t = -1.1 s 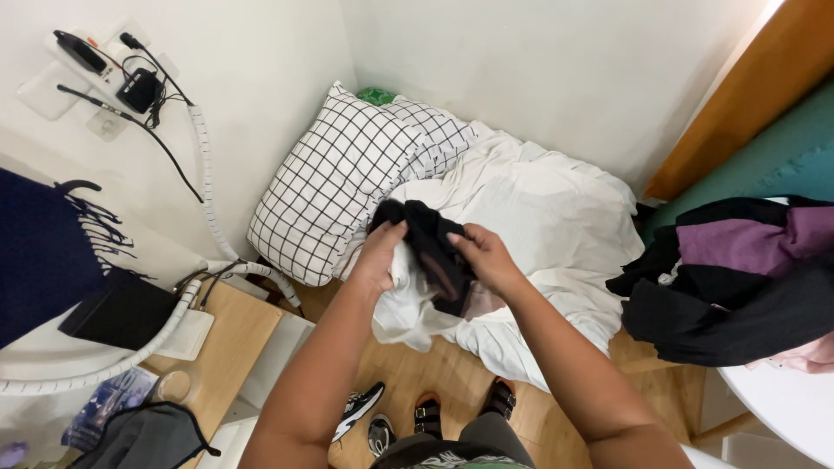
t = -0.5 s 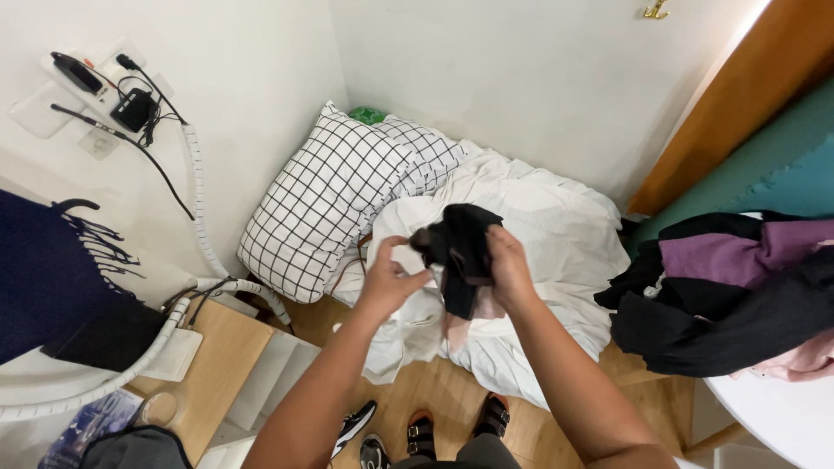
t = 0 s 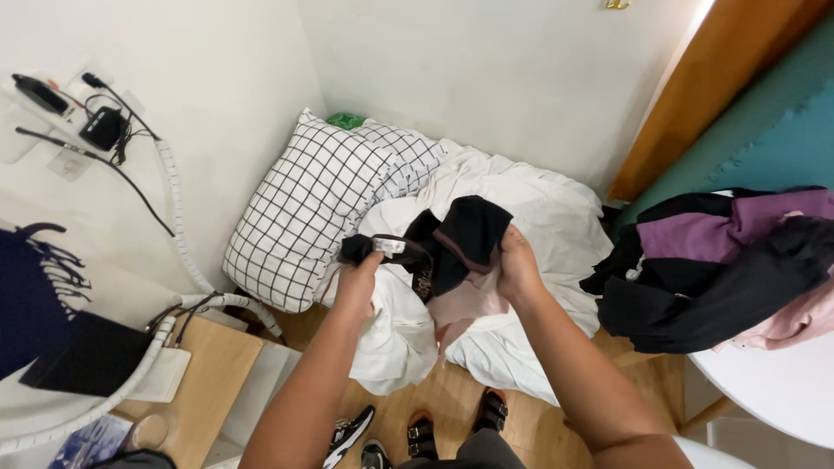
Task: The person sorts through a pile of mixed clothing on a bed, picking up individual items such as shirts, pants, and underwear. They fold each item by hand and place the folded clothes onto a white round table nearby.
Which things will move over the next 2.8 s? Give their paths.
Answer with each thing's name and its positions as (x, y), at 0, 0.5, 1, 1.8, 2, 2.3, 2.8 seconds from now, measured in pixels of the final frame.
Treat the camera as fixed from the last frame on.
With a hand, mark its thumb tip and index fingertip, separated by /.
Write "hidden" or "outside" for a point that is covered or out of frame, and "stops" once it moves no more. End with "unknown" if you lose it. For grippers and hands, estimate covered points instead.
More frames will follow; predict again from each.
black and dusty-pink garment: (453, 254) (476, 278) (596, 252) outside outside hidden hidden
white garment: (394, 336) (436, 317) (489, 314) (642, 268) (663, 266) (783, 239) (799, 277)
left hand: (384, 254)/(381, 248) (449, 253)/(454, 248) (534, 239)/(531, 228) (677, 226)/(680, 211) (731, 203)/(724, 188) (664, 205)/(666, 189) (567, 256)/(570, 244)
right hand: (499, 224)/(484, 217) (503, 265)/(511, 242) (656, 210)/(649, 237) (649, 282)/(670, 223) (661, 252)/(659, 237) outside (727, 271)/(728, 262)

